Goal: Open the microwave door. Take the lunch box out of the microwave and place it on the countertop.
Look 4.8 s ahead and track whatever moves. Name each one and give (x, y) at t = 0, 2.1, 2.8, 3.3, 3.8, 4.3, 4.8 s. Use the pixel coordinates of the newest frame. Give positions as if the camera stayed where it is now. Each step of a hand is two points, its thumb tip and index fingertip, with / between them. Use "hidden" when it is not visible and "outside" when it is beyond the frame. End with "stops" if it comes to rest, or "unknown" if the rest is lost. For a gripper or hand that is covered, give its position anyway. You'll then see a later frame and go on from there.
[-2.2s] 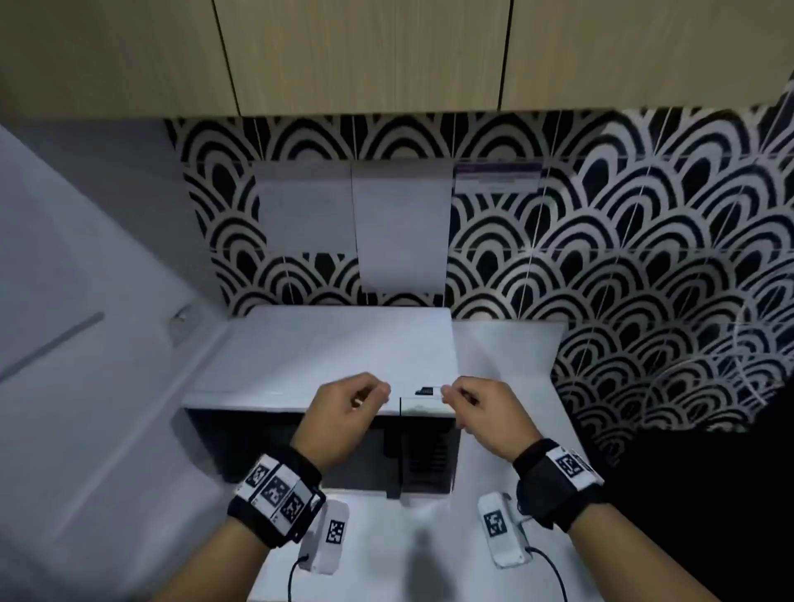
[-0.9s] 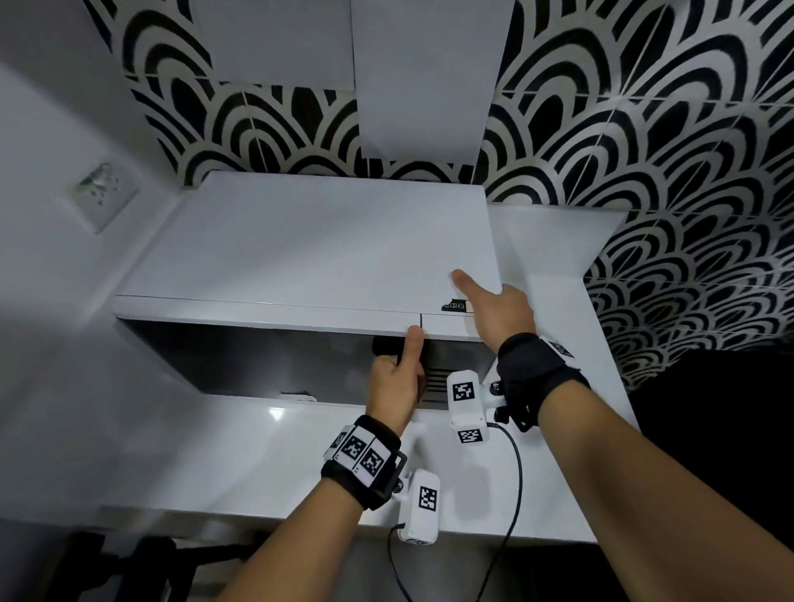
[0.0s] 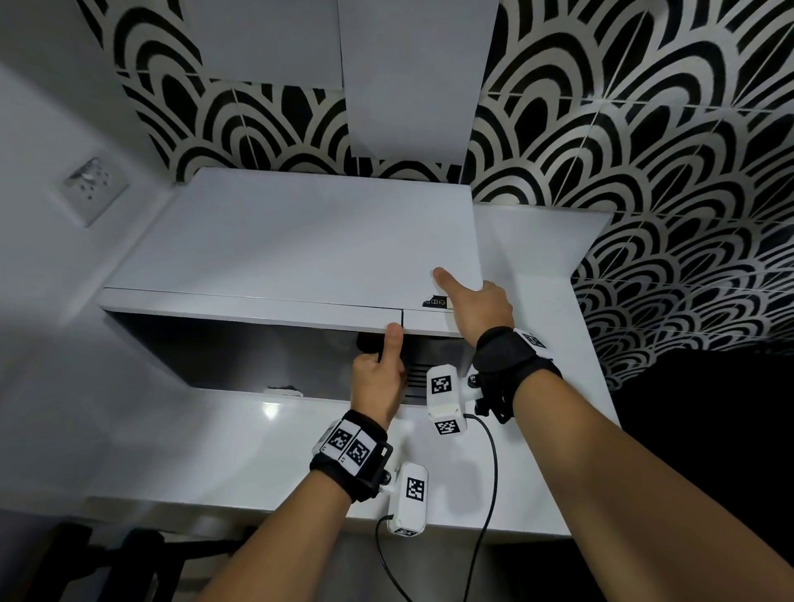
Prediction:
microwave door: (267, 344) (115, 424) stops
clear lunch box of rice: hidden (283, 327) (302, 331) (302, 336) (298, 349) (366, 436) (539, 501)
left hand: (394, 325)/(390, 382) (250, 462)/(255, 452) (261, 323)/(260, 336) (269, 333)/(272, 344) (262, 364)/(250, 372) (310, 459)/(311, 428) (486, 458)/(500, 480)
right hand: (441, 266)/(477, 283) (427, 296)/(473, 282) (304, 343)/(340, 346) (316, 327)/(333, 350) (323, 362)/(353, 354) (409, 456)/(419, 440) (596, 489)/(581, 472)

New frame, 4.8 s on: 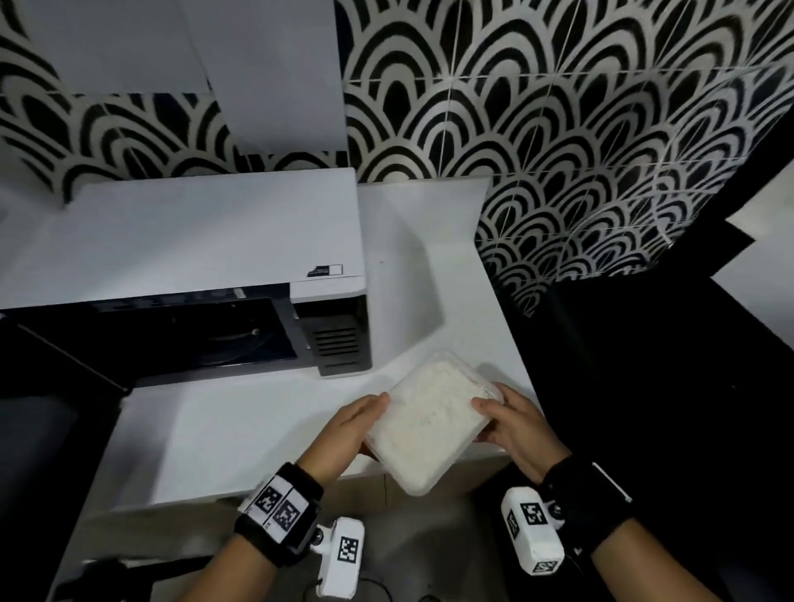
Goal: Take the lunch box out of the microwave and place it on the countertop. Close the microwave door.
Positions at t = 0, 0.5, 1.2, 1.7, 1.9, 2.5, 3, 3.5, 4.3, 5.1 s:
microwave door: (43, 459) (43, 459) (43, 459) (43, 459) (43, 459) (43, 459) (43, 459) (43, 459) (34, 485) (167, 416)
clear lunch box of rice: (431, 422) (483, 338) (447, 281) stops
left hand: (382, 396)/(400, 413) (453, 331)/(456, 342) (423, 285)/(426, 295) (418, 290)/(422, 302) (418, 289)/(421, 300) (431, 296)/(408, 289) (426, 344)/(422, 324) (289, 443)/(303, 429) outside (79, 531)/outside
right hand: (474, 401)/(466, 392) (501, 321)/(495, 318) (464, 267)/(458, 272) (460, 273)/(452, 282) (459, 275)/(451, 285) (460, 281)/(461, 291) (431, 294)/(424, 280) (317, 288)/(336, 257) (298, 249)/(357, 256) (312, 246)/(363, 263)

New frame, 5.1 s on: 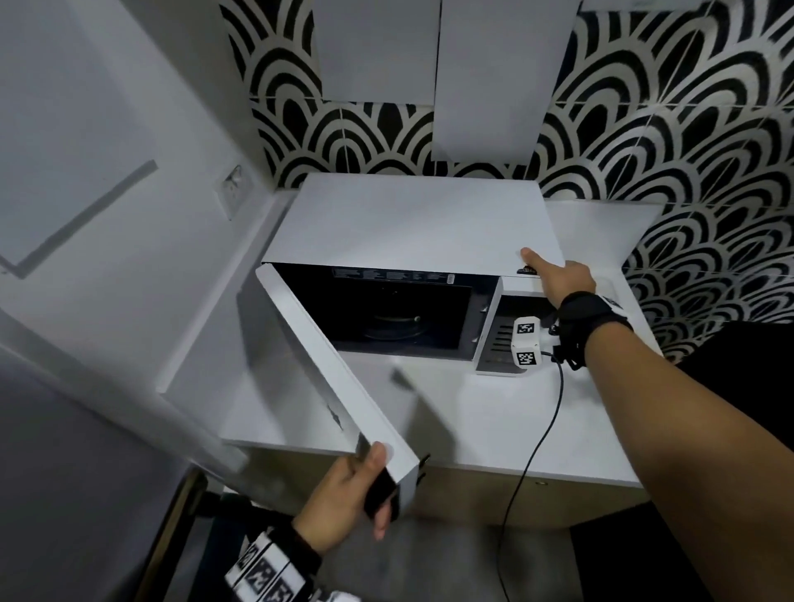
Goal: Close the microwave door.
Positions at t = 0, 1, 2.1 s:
microwave door: (333, 379) (383, 313) (383, 309)
left hand: (382, 443)/(381, 529) (484, 300)/(493, 344) (484, 287)/(496, 341)

